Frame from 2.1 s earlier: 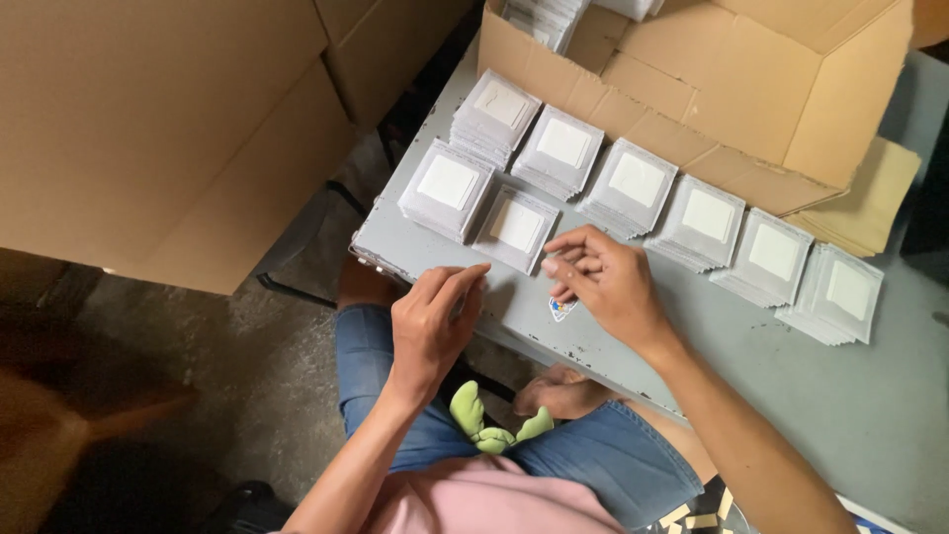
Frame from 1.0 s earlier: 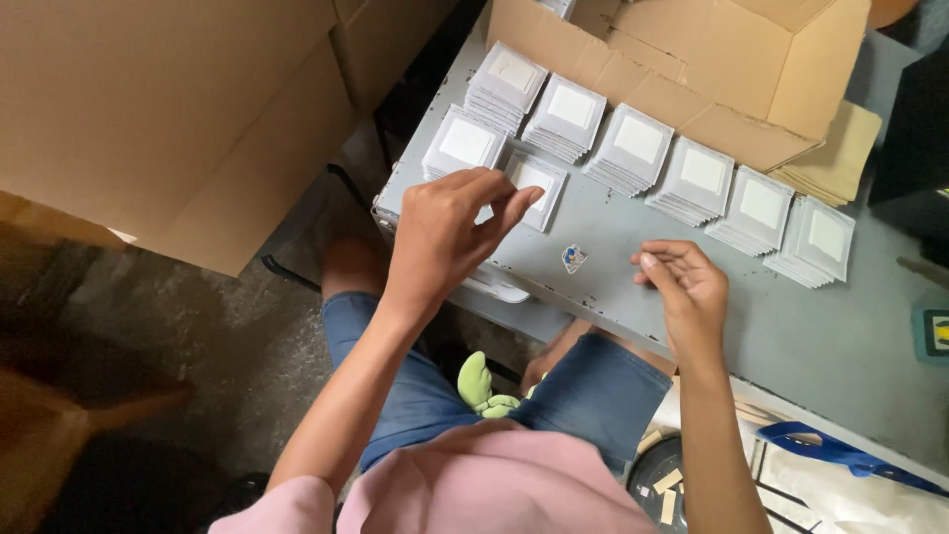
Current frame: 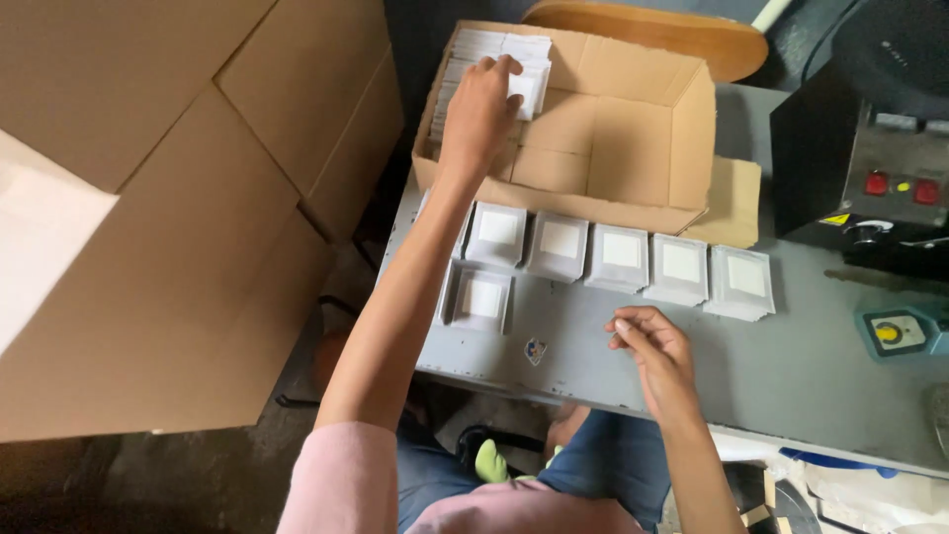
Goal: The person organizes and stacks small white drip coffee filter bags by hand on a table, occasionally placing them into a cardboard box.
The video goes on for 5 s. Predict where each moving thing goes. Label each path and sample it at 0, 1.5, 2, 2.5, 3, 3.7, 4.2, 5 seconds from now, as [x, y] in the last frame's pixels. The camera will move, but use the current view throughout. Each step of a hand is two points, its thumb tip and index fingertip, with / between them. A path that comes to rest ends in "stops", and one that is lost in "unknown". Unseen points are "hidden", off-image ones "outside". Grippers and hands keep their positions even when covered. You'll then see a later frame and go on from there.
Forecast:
white drip coffee filter bag: [522, 88] [574, 44] [613, 239] [580, 306] [583, 328] [574, 328] [574, 302] [579, 312]
left hand: [510, 99]/[513, 72] [556, 36]/[560, 40] [585, 218]/[580, 208] [584, 342]/[562, 303] [582, 351]/[570, 329] [540, 309]/[551, 338] [570, 317]/[557, 310] [571, 326]/[550, 290]
right hand: [620, 324]/[617, 316] [693, 203]/[688, 196] [622, 262]/[616, 263] [589, 329]/[597, 314] [599, 323]/[596, 327] [594, 307]/[587, 317] [582, 316]/[592, 304] [600, 310]/[617, 292]

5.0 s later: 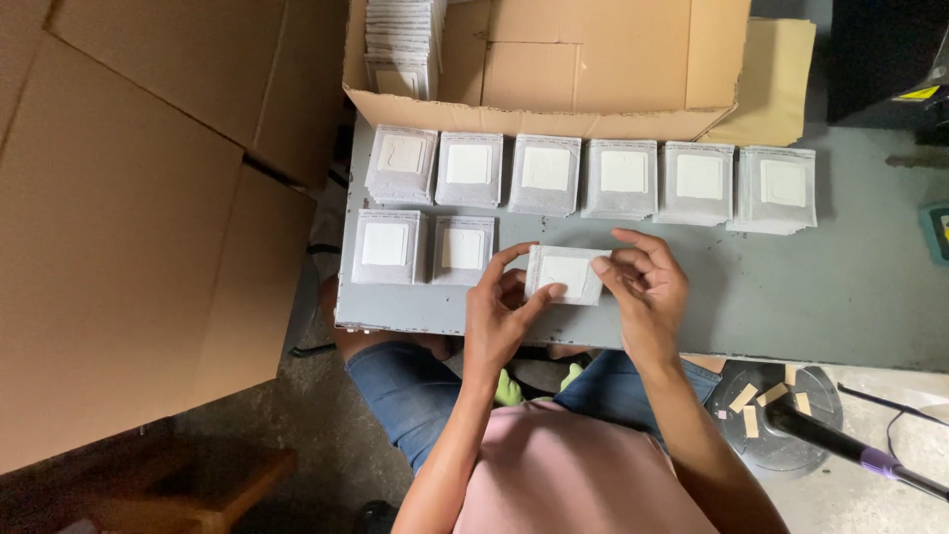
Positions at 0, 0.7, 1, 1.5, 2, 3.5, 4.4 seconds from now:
white drip coffee filter bag: [566, 276] [558, 271] [553, 267] [570, 259] [579, 260] [561, 286] [556, 266]
left hand: [559, 291]/[533, 247] [544, 278]/[519, 244] [541, 286]/[499, 241] [555, 291]/[521, 244] [544, 287]/[539, 262] [553, 293]/[528, 252] [550, 295]/[498, 241]
right hand: [597, 261]/[617, 234] [589, 263]/[614, 229] [582, 270]/[602, 241] [571, 268]/[582, 269] [576, 274]/[589, 262] [593, 261]/[603, 238] [575, 276]/[593, 242]

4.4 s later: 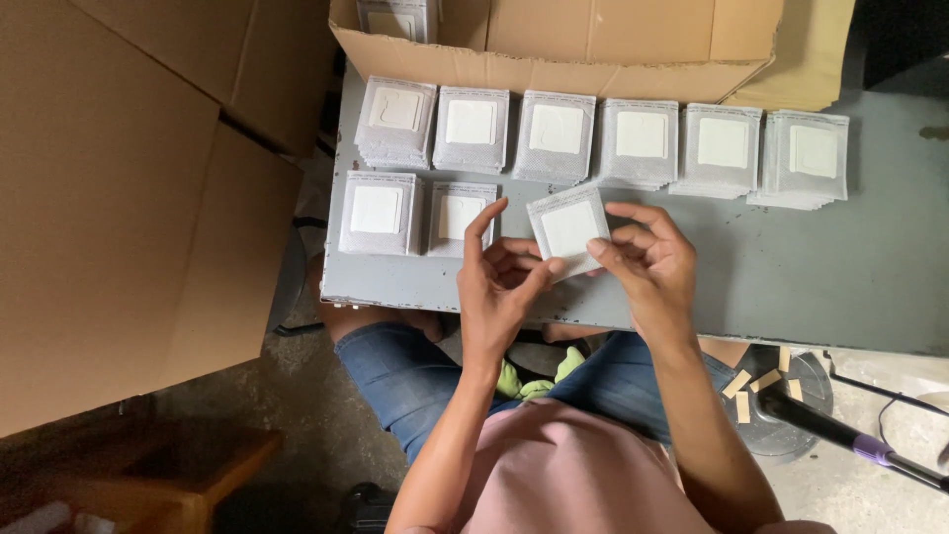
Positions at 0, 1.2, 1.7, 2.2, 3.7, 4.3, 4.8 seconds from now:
white drip coffee filter bag: [569, 230] [539, 241] [456, 222] stops
left hand: [562, 262]/[504, 202] [460, 313]/[462, 298] [413, 335]/[408, 321] [401, 326]/[398, 308] [437, 319]/[438, 301] [465, 99]/[451, 32] outside
right hand: [589, 243]/[609, 206] [551, 254]/[566, 249] [461, 238]/[477, 214] [462, 231]/[483, 215] [490, 218]/[498, 217] [578, 57]/[580, 35] outside

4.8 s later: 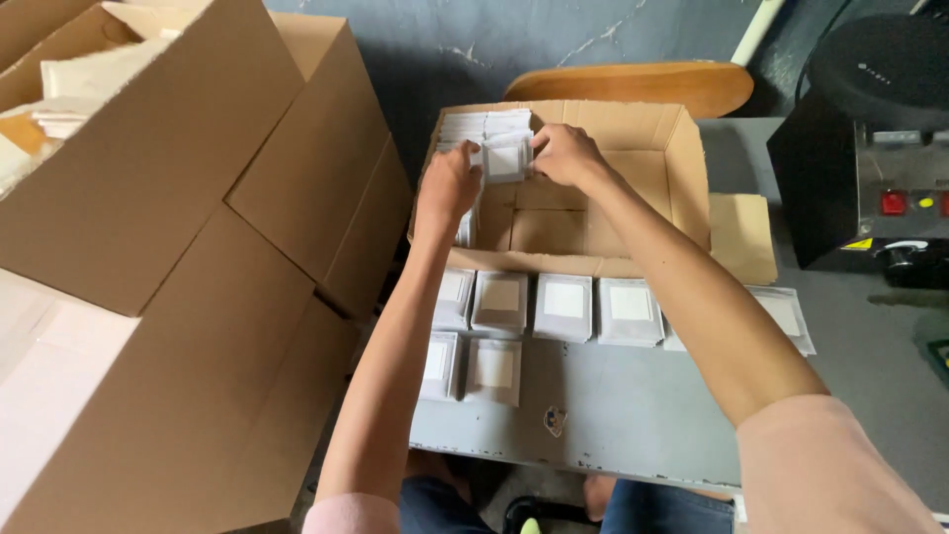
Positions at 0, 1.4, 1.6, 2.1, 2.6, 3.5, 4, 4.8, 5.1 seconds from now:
white drip coffee filter bag: [506, 159] [607, 415] [606, 412] [599, 403] [588, 383] [581, 361] [590, 381] [585, 395] [600, 405]
left hand: [477, 170]/[477, 154] [570, 386]/[588, 387] [585, 389]/[587, 387] [568, 380]/[577, 382] [576, 390]/[568, 377] [578, 387]/[561, 366] [557, 381]/[572, 381] [569, 390]/[545, 360] [586, 387]/[585, 389]
right hand: [538, 167]/[534, 147] [621, 368]/[612, 381] [622, 369]/[613, 382] [610, 371]/[604, 380] [603, 377]/[604, 379] [599, 379]/[596, 375] [600, 380]/[606, 382] [620, 376]/[605, 357] [597, 387]/[610, 355]

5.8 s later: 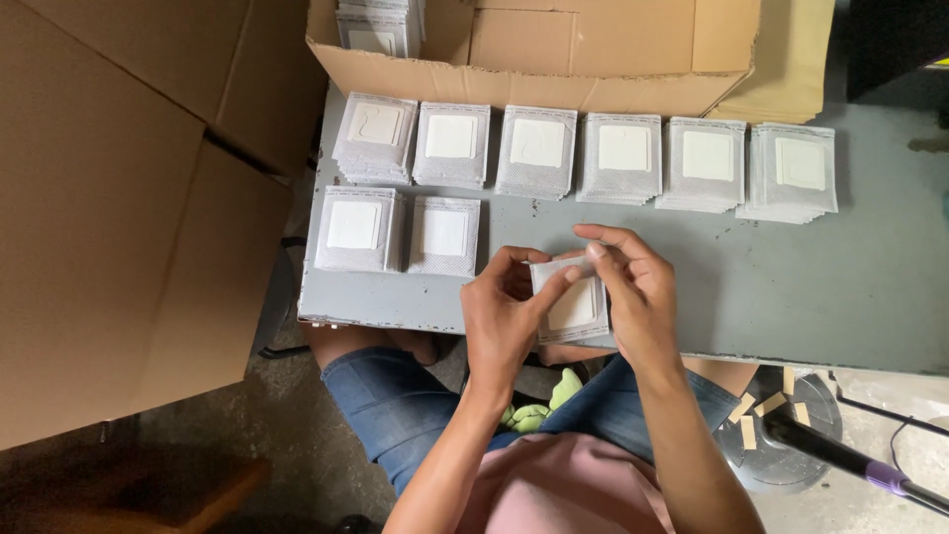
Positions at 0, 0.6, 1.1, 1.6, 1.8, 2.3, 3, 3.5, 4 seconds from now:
white drip coffee filter bag: [569, 300] [566, 297] [566, 289] [528, 278] [541, 249] [539, 236] [553, 248] [514, 288] [452, 285]
left hand: [566, 268]/[545, 263] [526, 251]/[539, 284] [570, 280]/[553, 282] [524, 257]/[520, 262] [561, 291]/[503, 221] [552, 280]/[491, 222] [543, 301]/[501, 272] [432, 314]/[419, 285] [443, 322]/[416, 278]
right hand: [587, 246]/[573, 227] [595, 243]/[579, 225] [567, 264]/[588, 225] [555, 275]/[567, 239] [578, 251]/[594, 228] [564, 258]/[591, 216] [583, 249]/[608, 218] [543, 267]/[521, 229] [486, 255]/[473, 262]

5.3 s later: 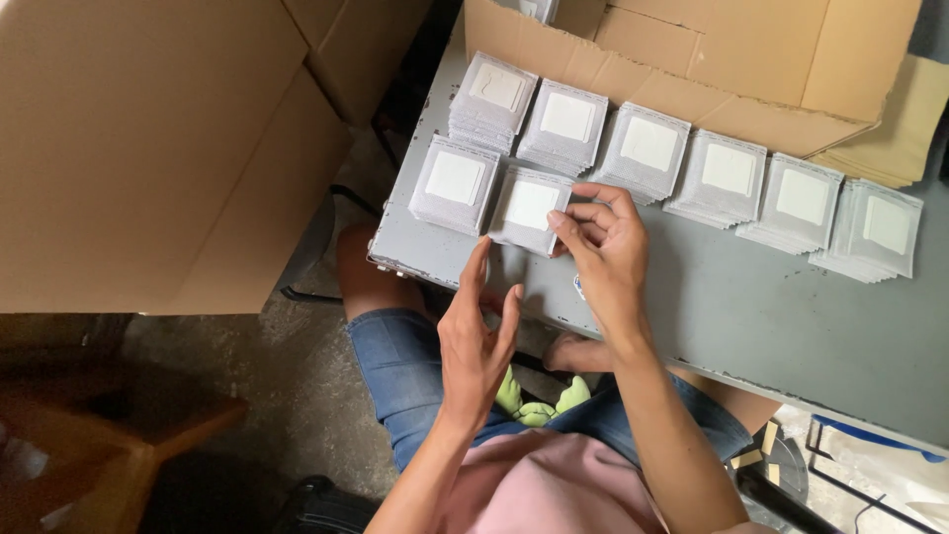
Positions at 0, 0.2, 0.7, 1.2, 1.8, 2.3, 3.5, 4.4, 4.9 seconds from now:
white drip coffee filter bag: hidden hidden hidden hidden hidden outside outside outside [930, 82]
left hand: [516, 285]/[483, 234] [515, 283]/[483, 229] [521, 287]/[487, 238] [521, 291]/[483, 238] [515, 297]/[490, 249] [547, 230]/[558, 188] outside outside [848, 27]/[847, 54]
right hand: [553, 213]/[575, 193] [560, 217]/[582, 202] [523, 249]/[518, 219] [522, 250]/[521, 224] [535, 248]/[548, 225] [760, 117]/[767, 110] outside outside [906, 60]/[880, 81]

